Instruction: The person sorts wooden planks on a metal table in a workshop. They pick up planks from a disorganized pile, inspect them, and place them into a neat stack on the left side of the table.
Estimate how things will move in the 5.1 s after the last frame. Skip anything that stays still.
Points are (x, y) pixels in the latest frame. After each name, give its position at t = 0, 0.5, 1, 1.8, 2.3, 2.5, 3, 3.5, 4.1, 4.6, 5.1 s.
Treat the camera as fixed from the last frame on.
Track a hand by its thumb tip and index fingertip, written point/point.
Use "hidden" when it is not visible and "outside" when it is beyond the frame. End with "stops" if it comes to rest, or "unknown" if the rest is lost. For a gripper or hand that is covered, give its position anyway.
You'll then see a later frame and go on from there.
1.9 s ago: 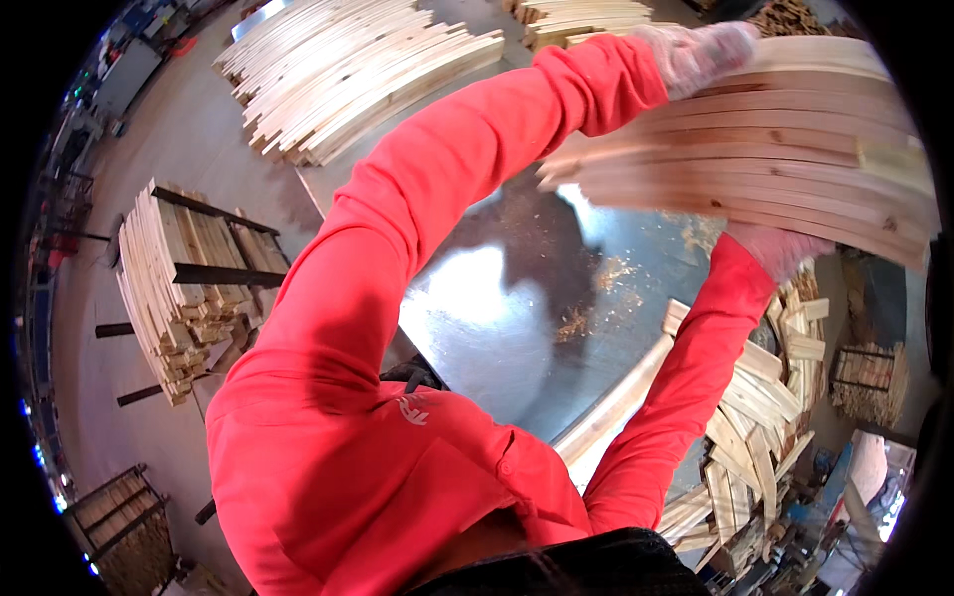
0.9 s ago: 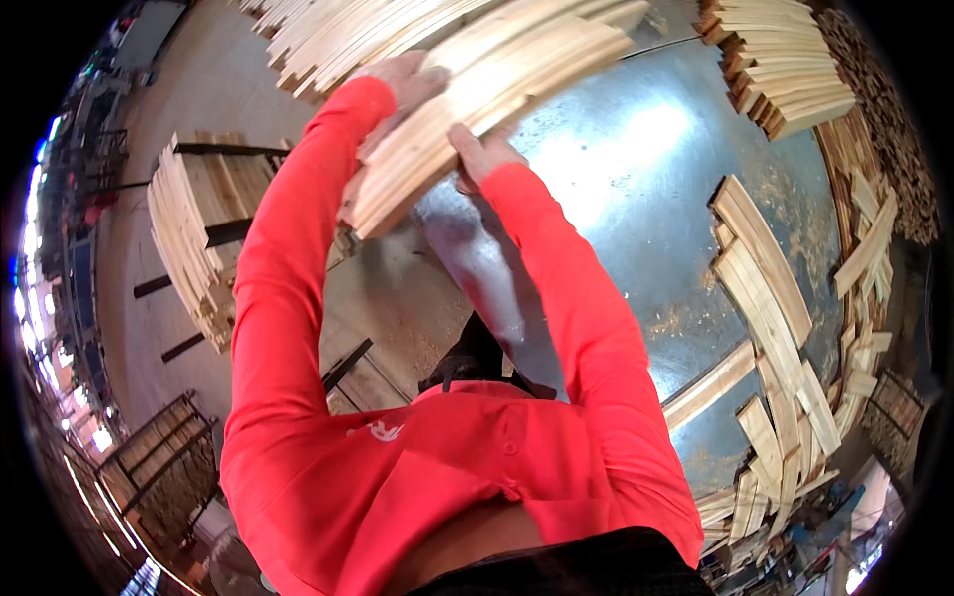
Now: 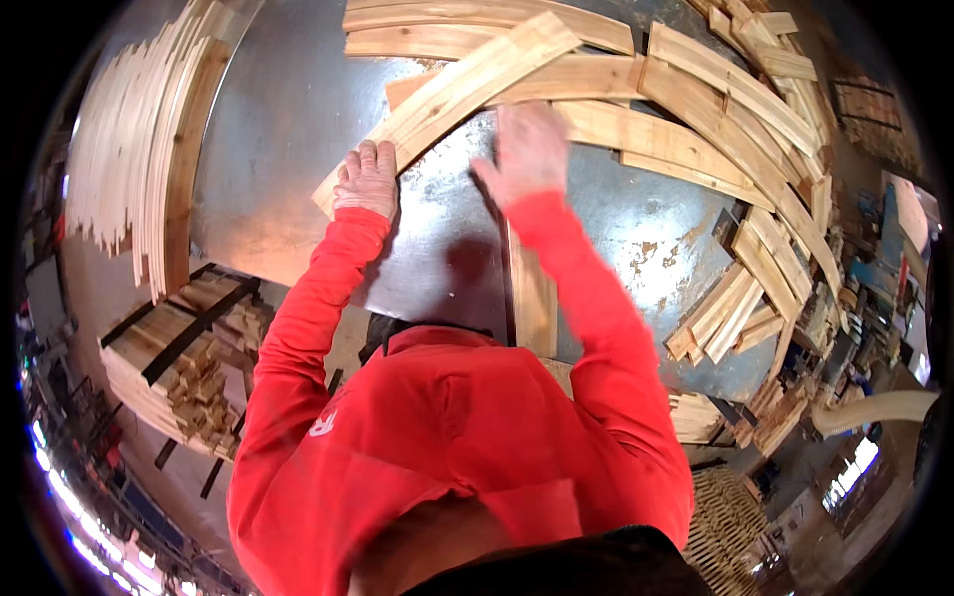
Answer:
pale wooden plank: (447, 107) (393, 125) (345, 199) (380, 178) (323, 201) (333, 183) (410, 168) (316, 143) (357, 159) (219, 136) hidden
tan wooden plank: (532, 283) (553, 241) (300, 186) (306, 183) (301, 200) (311, 187) (405, 178) (297, 152) (305, 155) (216, 126) hidden
knotty wooden plank: (552, 77) (552, 77) (552, 77) (552, 77) (552, 77) (552, 77) (516, 213) (482, 94) (300, 150) (228, 121) (236, 90)
long wooden plank: (484, 15) (484, 15) (484, 15) (423, 86) (279, 213) (289, 193) (397, 179) (303, 149) (299, 153) (214, 120) hidden
long wooden plank: (432, 42) (432, 42) (432, 42) (432, 42) (336, 112) (378, 140) (383, 204) (285, 159) (255, 154) (212, 113) hidden
light wooden plank: (656, 142) (656, 142) (656, 142) (656, 142) (656, 142) (656, 142) (656, 142) (656, 142) (522, 32) (533, 39) (533, 39)
whitish wooden plank: hidden hidden hidden hidden hidden hidden hidden (600, 86) (529, 97) (491, 128) (318, 125)
left hand: (393, 175)/(389, 144) (387, 229)/(359, 198) (321, 208)/(327, 193) (308, 170)/(323, 152) (264, 216)/(282, 202) (272, 204)/(279, 186) (370, 190)/(383, 180) (309, 170)/(266, 149) (277, 193)/(282, 169) (216, 217)/(195, 193) (274, 169)/(241, 147)
right hand: (473, 165)/(494, 126) (593, 296)/(594, 240) (332, 136)/(338, 100) (453, 112)/(464, 96) (415, 148)/(433, 96) (460, 142)/(458, 121) (474, 236)/(468, 177) (458, 135)/(467, 117) (435, 57)/(453, 25) (224, 184)/(244, 163) (407, 126)/(382, 66)

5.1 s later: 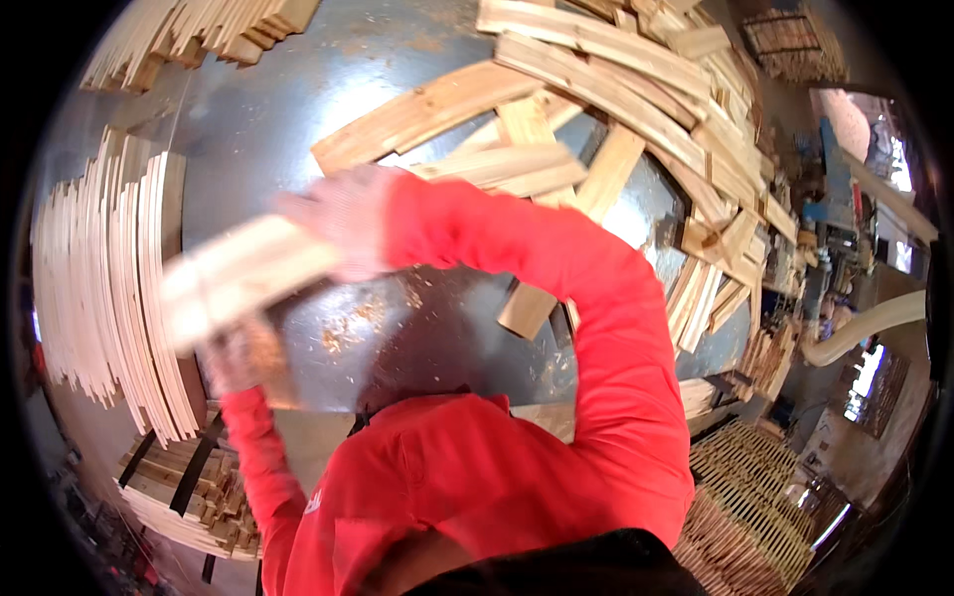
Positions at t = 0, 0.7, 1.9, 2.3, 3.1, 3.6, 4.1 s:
whitish wooden plank: (261, 271) (208, 279) stops
pale wooden plank: (492, 167) (456, 205) (412, 302) (411, 281) (296, 274) (278, 230) (297, 252)
yellowish wooden plank: (596, 194) (596, 194) (596, 194) (583, 232) (498, 185) outside hidden
left hand: (236, 322)/(197, 305) (466, 252)/(455, 252) (388, 275)/(403, 267) (421, 284)/(410, 270) (327, 341)/(300, 321) (326, 378)/(290, 361) (327, 363)/(296, 341)
right hand: (344, 268)/(299, 212) (612, 87)/(618, 63) (480, 276)/(464, 236) (541, 238)/(605, 224) (501, 296)/(501, 267) (329, 1)/outside (512, 257)/(500, 246)

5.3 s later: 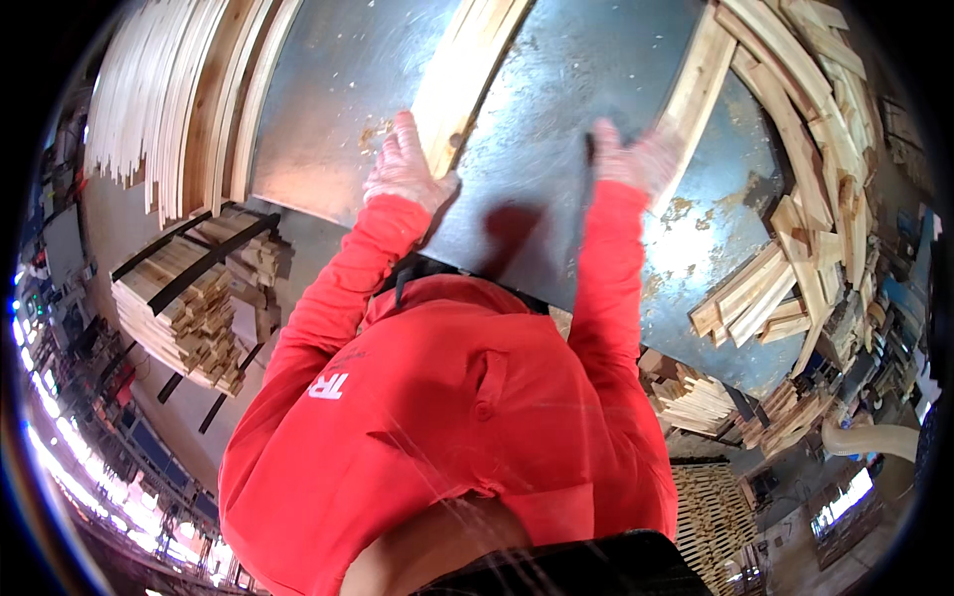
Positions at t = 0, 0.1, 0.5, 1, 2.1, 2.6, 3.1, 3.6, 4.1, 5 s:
pale wooden plank: (459, 82) (469, 67) (460, 60) (484, 76) (264, 53) hidden hidden hidden hidden hidden
knotty pale wooden plank: hidden hidden hidden outside outside outside (667, 21) (589, 11) (551, 117) (517, 60)
streaked wooden plank: hidden hidden hidden hidden hidden hidden (856, 175) (744, 130) (626, 146) (681, 108)
left hand: (454, 175)/(395, 115) (454, 174)/(395, 112) (442, 175)/(388, 108) (422, 140)/(417, 124) (256, 152)/(224, 121) (515, 25)/outside (567, 89)/(554, 64) (537, 131)/(521, 117) (551, 156)/(532, 143) (503, 156)/(496, 143)
right hand: (604, 126)/(660, 120) (642, 146)/(707, 159) (436, 187)/(451, 148) (494, 85)/(477, 73) (309, 95)/(310, 70) outside (822, 124)/(853, 102) (701, 212)/(680, 201) (600, 180)/(667, 169) (805, 16)/(836, 43)

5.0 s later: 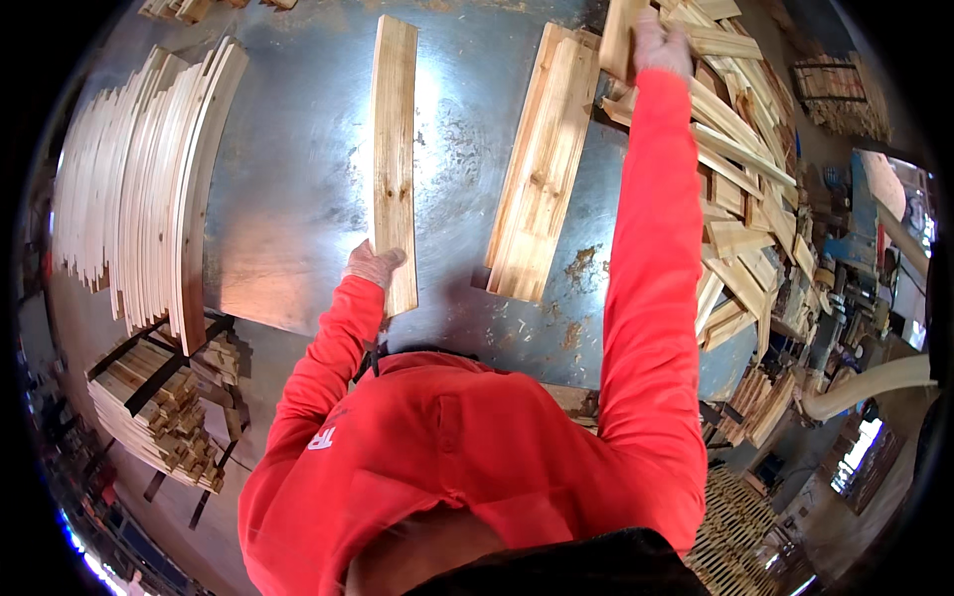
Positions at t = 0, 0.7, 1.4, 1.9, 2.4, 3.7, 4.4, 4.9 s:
knotty pale wooden plank: (394, 164) (441, 225) (424, 221) (424, 173) (386, 159) (268, 149) hidden hidden
streaked wooden plank: (543, 161) (526, 179) (515, 172) (437, 162) (396, 154) (280, 152) hidden hidden
tan wooden plank: hidden hidden hidden hidden hidden (667, 120) (511, 130) (469, 199)
few narrow wooden planks: hidden hidden hidden hidden hidden hidden (616, 60) (491, 128)
left hand: (403, 252)/(396, 241) (424, 240)/(426, 240) (432, 236)/(425, 222) (437, 263)/(378, 222) (376, 229)/(365, 224) (562, 240)/(527, 193) (507, 190)/(503, 185) (460, 228)/(449, 224)
right hand: (636, 16)/(679, 25) (466, 226)/(513, 191) (477, 230)/(531, 207) (440, 310)/(440, 283) (391, 254)/(415, 195) (634, 133)/(634, 113) (674, 111)/(674, 65) (538, 113)/(550, 80)

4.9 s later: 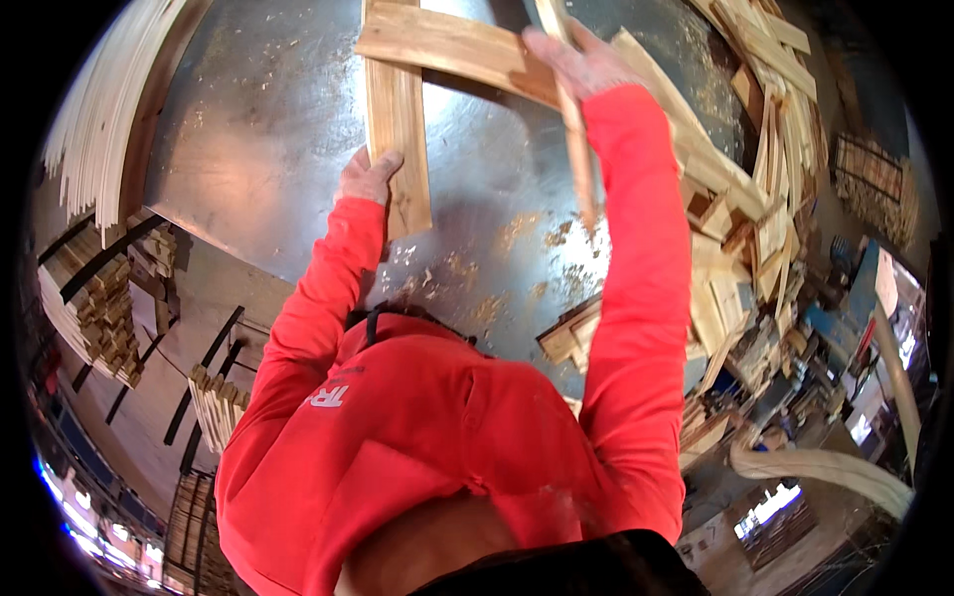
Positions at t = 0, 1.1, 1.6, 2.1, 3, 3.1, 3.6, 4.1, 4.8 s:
tan wooden plank: (396, 119) (327, 152) (249, 104) (246, 100) (243, 129) stops
few narrow wooden planks: (477, 52) (448, 110) (450, 92) (465, 167) (619, 462) (612, 460) (578, 468) (687, 423) outside
left hand: (396, 153)/(390, 145) (314, 187)/(308, 183) (225, 216)/(203, 192) (226, 210)/(196, 185) (432, 178)/(441, 126) (470, 204)/(484, 152) (539, 278)/(568, 242) (658, 414)/(664, 384) (424, 115)/(430, 102)
right hand: (530, 45)/(571, 21) (338, 191)/(372, 168) (451, 84)/(423, 67) (472, 203)/(485, 179) (564, 453)/(570, 445) (561, 451)/(565, 443) (543, 461)/(541, 456) (589, 439)/(619, 433) (612, 36)/(602, 37)

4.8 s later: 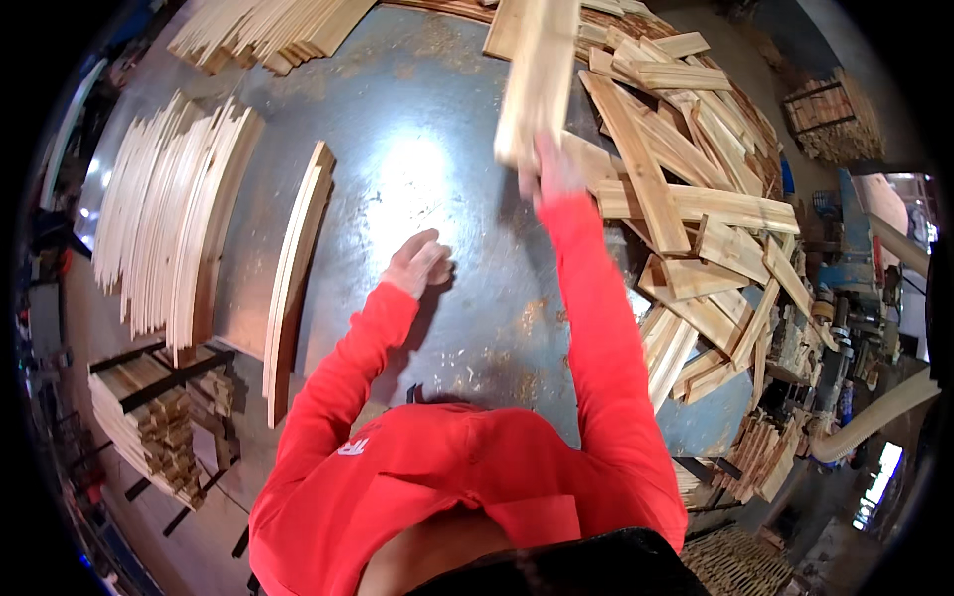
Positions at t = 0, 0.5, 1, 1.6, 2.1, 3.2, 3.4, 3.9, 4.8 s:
tan wooden plank: (295, 276) (295, 276) (295, 276) (311, 232) (297, 255) (290, 295) (290, 295) (290, 295) (288, 267)
tan wooden plank: (638, 161) (587, 162) (426, 227) (325, 243) (313, 276) (308, 302) (308, 302) (308, 302) (306, 267)
pale wooden plank: hidden hidden hidden hidden (585, 162) (465, 249) (464, 237) (442, 255) (316, 268)
pale wooden plank: hidden hidden hidden hidden hidden (562, 130) (551, 213) (447, 253) (326, 265)
left hand: (435, 243)/(437, 234) (492, 215)/(499, 213) (430, 253)/(418, 243) (304, 341)/(268, 315) (298, 360)/(260, 326) (472, 262)/(455, 251) (460, 256)/(451, 252) (443, 289)/(426, 279) (326, 345)/(280, 307)
right hand: (535, 142)/(533, 144) (586, 193)/(609, 182) (656, 223)/(645, 169) (359, 143)/(376, 100) (578, 231)/(561, 180) (583, 189)/(588, 148) (511, 163)/(525, 162) (597, 195)/(616, 151) (359, 266)/(366, 279)

